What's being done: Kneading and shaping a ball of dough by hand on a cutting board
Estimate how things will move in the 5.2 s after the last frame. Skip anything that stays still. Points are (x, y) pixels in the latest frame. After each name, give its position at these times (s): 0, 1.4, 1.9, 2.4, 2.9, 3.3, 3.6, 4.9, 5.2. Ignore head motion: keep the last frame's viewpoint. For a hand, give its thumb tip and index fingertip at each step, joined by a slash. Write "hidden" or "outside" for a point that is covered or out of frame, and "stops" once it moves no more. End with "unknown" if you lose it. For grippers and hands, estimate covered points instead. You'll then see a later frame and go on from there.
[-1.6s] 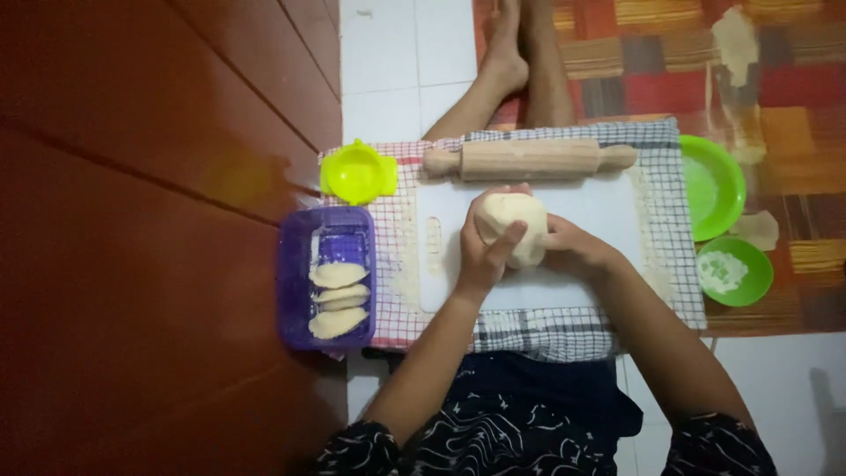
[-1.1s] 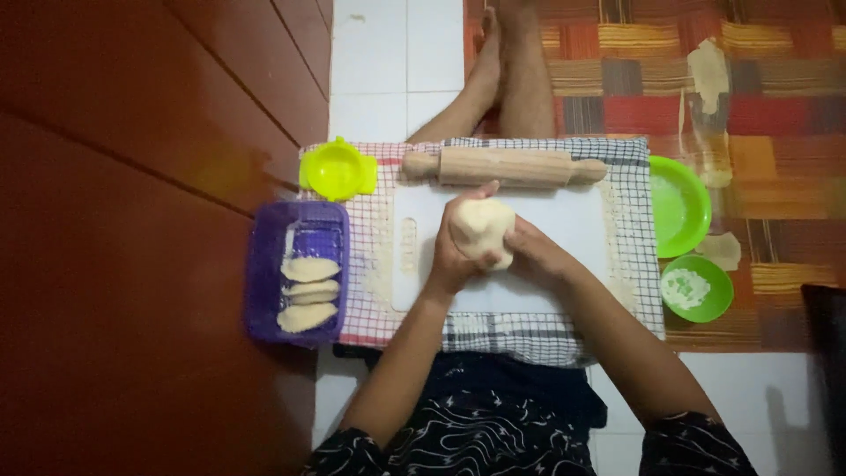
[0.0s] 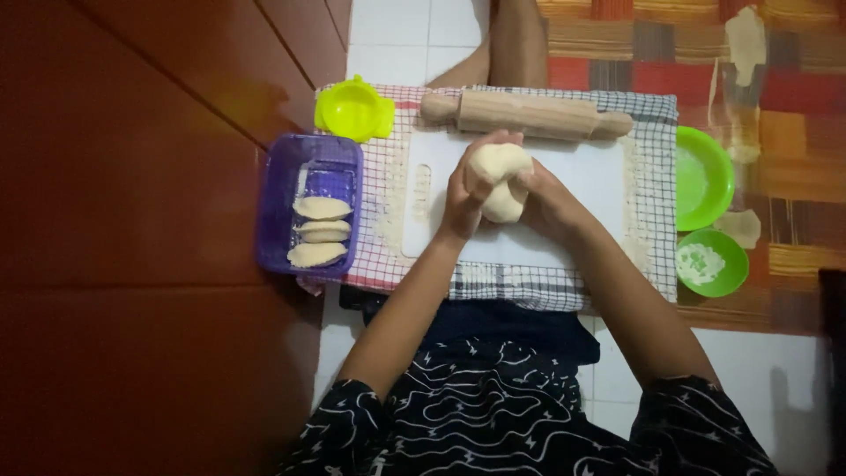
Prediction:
pale dough ball: (500, 181) (493, 182) (499, 181) (500, 182) (497, 176) (501, 164) (501, 163) (500, 183) (496, 183)
left hand: (494, 184)/(505, 131) (488, 173)/(503, 141) (513, 192)/(514, 147) (494, 182)/(516, 139) (496, 193)/(476, 118) (506, 189)/(482, 132) (517, 188)/(489, 135) (515, 176)/(503, 144) (513, 167)/(503, 144)
right hand: (521, 172)/(499, 158) (498, 182)/(490, 152) (502, 185)/(498, 161) (507, 189)/(493, 152) (504, 189)/(502, 147) (527, 176)/(514, 134) (549, 151)/(512, 139) (493, 192)/(502, 150) (492, 189)/(498, 152)

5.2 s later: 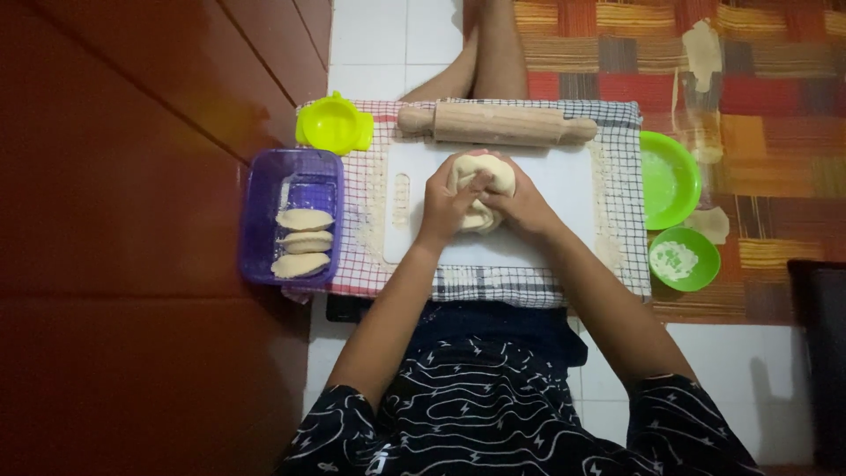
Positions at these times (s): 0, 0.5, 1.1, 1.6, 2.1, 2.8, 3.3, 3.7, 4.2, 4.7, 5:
pale dough ball: (481, 190) (477, 197) (484, 201) (468, 189) (481, 189) (487, 190) (492, 186) (501, 181) (487, 176) stops
left hand: (496, 175)/(485, 152) (465, 182)/(482, 155) (493, 197)/(496, 172) (433, 167)/(461, 152) (457, 188)/(489, 151) (459, 181)/(492, 152) (474, 176)/(501, 150) (502, 184)/(520, 154) (451, 167)/(456, 134) (501, 180)/(473, 141) (494, 179)/(476, 146)
right hand: (478, 197)/(482, 161) (498, 193)/(473, 176) (483, 212)/(479, 195) (476, 211)/(464, 186) (479, 207)/(471, 177) (476, 210)/(475, 175) (493, 197)/(484, 167) (500, 191)/(487, 163) (498, 189)/(492, 151) (509, 177)/(499, 132) (504, 179)/(490, 135)

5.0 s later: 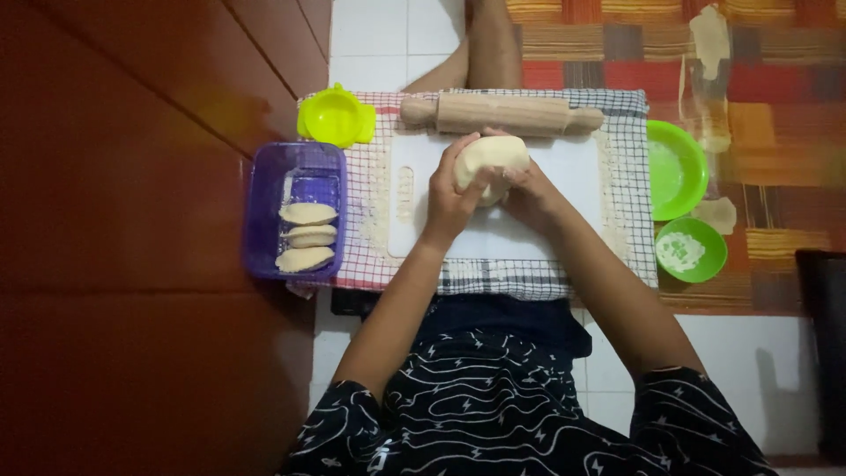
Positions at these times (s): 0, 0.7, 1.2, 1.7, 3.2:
left hand: (494, 171)/(476, 138) (460, 156)/(463, 133) (475, 156)/(468, 137) (488, 166)/(475, 142) (471, 165)/(468, 149)
right hand: (504, 171)/(490, 127) (497, 177)/(489, 134) (501, 176)/(484, 143) (502, 168)/(475, 147) (490, 173)/(479, 140)

